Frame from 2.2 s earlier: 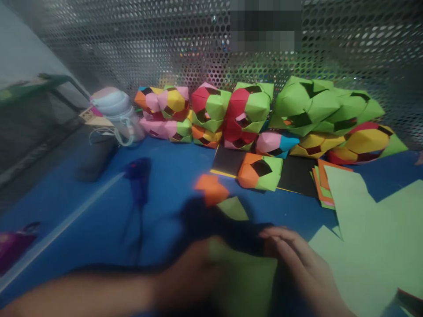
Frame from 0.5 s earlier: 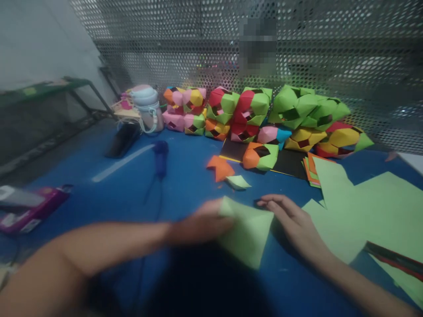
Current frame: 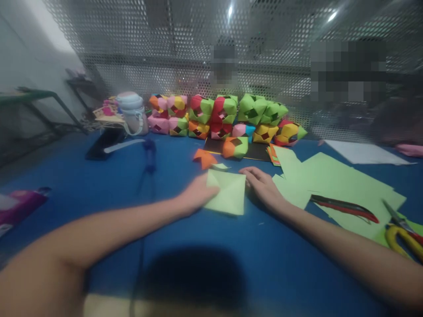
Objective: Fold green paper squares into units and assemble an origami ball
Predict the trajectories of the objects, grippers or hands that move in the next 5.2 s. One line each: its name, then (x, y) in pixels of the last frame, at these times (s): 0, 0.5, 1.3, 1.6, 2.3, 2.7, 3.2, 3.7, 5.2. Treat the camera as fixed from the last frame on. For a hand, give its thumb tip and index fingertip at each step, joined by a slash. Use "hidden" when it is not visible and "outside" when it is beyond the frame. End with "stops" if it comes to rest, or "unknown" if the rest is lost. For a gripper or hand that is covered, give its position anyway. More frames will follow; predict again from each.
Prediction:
green paper square folded into a unit: (226, 191) (227, 189) (229, 194) (230, 196) (227, 198) (226, 199) (228, 202) (229, 201) (227, 198)
left hand: (220, 193)/(225, 183) (224, 188)/(226, 179) (226, 182)/(227, 182) (227, 187)/(226, 194) (230, 185)/(224, 193) (231, 186)/(223, 195) (228, 190)/(229, 196) (232, 193)/(231, 193) (229, 187)/(227, 190)
right hand: (243, 171)/(239, 176) (242, 173)/(240, 174) (236, 182)/(234, 186) (232, 184)/(235, 189) (234, 185)/(235, 190) (232, 188)/(235, 193) (238, 190)/(232, 193) (241, 190)/(231, 193) (234, 186)/(231, 189)

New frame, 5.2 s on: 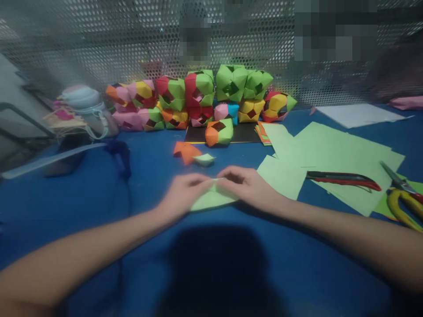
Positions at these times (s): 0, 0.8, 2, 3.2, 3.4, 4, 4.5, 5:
left hand: (215, 183)/(214, 185) (209, 186)/(216, 175) (214, 186)/(208, 186) (215, 191)/(214, 189) (213, 186)/(209, 190) (212, 187)/(208, 193) (208, 188)/(208, 188) (211, 186)/(209, 188)
right hand: (219, 182)/(217, 185) (222, 181)/(222, 189) (229, 185)/(228, 193) (220, 185)/(220, 191) (219, 186)/(218, 189) (220, 184)/(215, 190) (225, 180)/(225, 183) (226, 185)/(225, 191)

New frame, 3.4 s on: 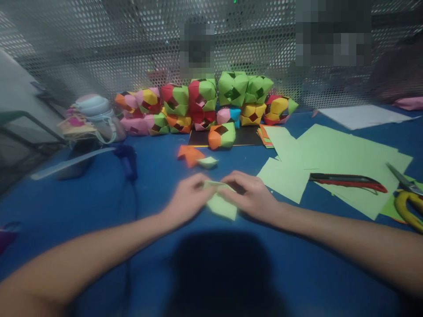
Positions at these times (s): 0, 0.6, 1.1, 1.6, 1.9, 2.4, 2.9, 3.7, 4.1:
green paper square folded into a unit: (221, 201) (222, 198) (218, 193) (217, 195) (216, 196) (217, 197) (214, 194) stops
left hand: (217, 188)/(212, 191) (215, 189)/(212, 194) (212, 190)/(212, 189) (215, 188)/(213, 190) (214, 189)/(215, 190) (214, 192)/(216, 191) (217, 183)/(216, 189) (219, 185)/(216, 192) (217, 179)/(214, 192)
right hand: (222, 187)/(221, 191) (223, 186)/(218, 191) (228, 182)/(228, 185) (229, 187)/(228, 193) (223, 187)/(226, 192) (225, 183)/(224, 190) (220, 185)/(224, 191) (221, 186)/(230, 197) (221, 188)/(229, 198)

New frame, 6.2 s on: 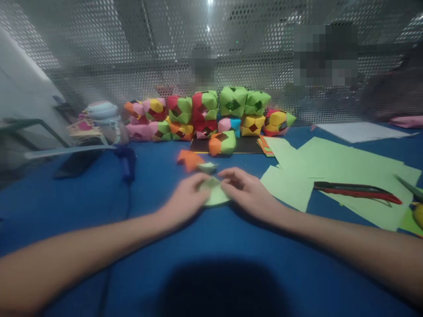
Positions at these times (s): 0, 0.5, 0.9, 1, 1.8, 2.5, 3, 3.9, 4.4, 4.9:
green paper square folded into a unit: (215, 192) (221, 191) (217, 195) (217, 195) (212, 193) (209, 190) (215, 205) stops
left hand: (210, 193)/(216, 188) (216, 191)/(218, 189) (211, 193)/(210, 191) (212, 193)/(213, 190) (217, 187)/(214, 185) (218, 190)/(215, 186) (222, 203)/(218, 201) (214, 188)/(221, 193) (213, 195)/(221, 194) (211, 185)/(216, 197)
right hand: (223, 184)/(218, 180) (217, 198)/(214, 175) (223, 181)/(216, 178) (223, 181)/(217, 179) (222, 189)/(215, 186) (222, 185)/(217, 186) (224, 201)/(219, 201) (235, 197)/(227, 199) (234, 197)/(225, 200) (225, 194)/(224, 201)

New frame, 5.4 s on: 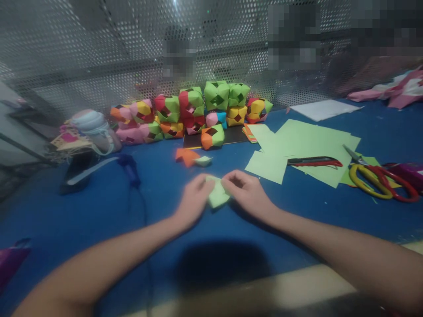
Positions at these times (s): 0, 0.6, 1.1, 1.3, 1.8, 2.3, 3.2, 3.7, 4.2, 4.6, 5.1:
green paper square folded into a unit: (217, 192) (216, 185) (217, 190) (218, 192) (221, 195) (215, 187) (213, 185) (215, 187) stops
left hand: (216, 181)/(216, 185) (226, 193)/(219, 183) (218, 187)/(218, 188) (220, 188)/(219, 192) (222, 193)/(219, 199) (215, 184)/(215, 186) (212, 182)/(213, 179) (219, 187)/(219, 184) (216, 187)/(216, 188) stops
right hand: (223, 181)/(224, 187) (224, 180)/(224, 185) (220, 185)/(219, 187) (220, 184)/(220, 190) (221, 183)/(222, 190) (218, 188)/(232, 196) (219, 191)/(229, 197) (224, 184)/(226, 185) (223, 186)/(224, 188) (221, 185)/(222, 188) (221, 182)/(221, 186)

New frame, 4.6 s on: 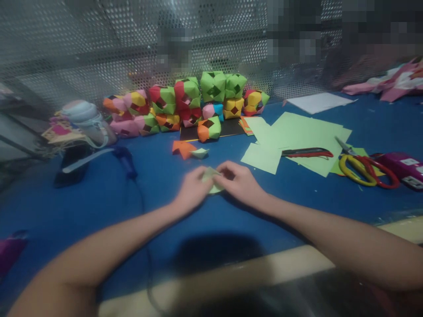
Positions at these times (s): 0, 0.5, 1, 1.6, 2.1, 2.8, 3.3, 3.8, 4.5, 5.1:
green paper square folded into a unit: (211, 180) (213, 180) (212, 179) (197, 162) (200, 177) (200, 177) (203, 177) (207, 147) (202, 149) (202, 149)
small folded green paper unit: (199, 152) (199, 152) (199, 152) (199, 152) (201, 151) (224, 140) (230, 139) stops
light green paper square: (261, 158) (261, 158) (261, 158) (259, 158) (257, 159) (256, 158) (252, 156) (234, 153) (236, 163) (235, 168)
left hand: (214, 179)/(213, 180) (215, 178)/(214, 181) (212, 178)/(213, 179) (198, 164)/(200, 156) (199, 158)/(202, 158) (218, 144)/(221, 140) (203, 171)/(202, 175) (219, 153)/(216, 162) (220, 159)/(222, 157) (218, 163)/(217, 168)
right hand: (216, 175)/(218, 178) (216, 172)/(217, 177) (218, 176)/(218, 179) (260, 162)/(261, 152) (257, 164)/(256, 155) (255, 168)/(254, 152) (252, 161)/(246, 153) (232, 161)/(226, 156) (229, 162)/(221, 162) (226, 151)/(219, 161)

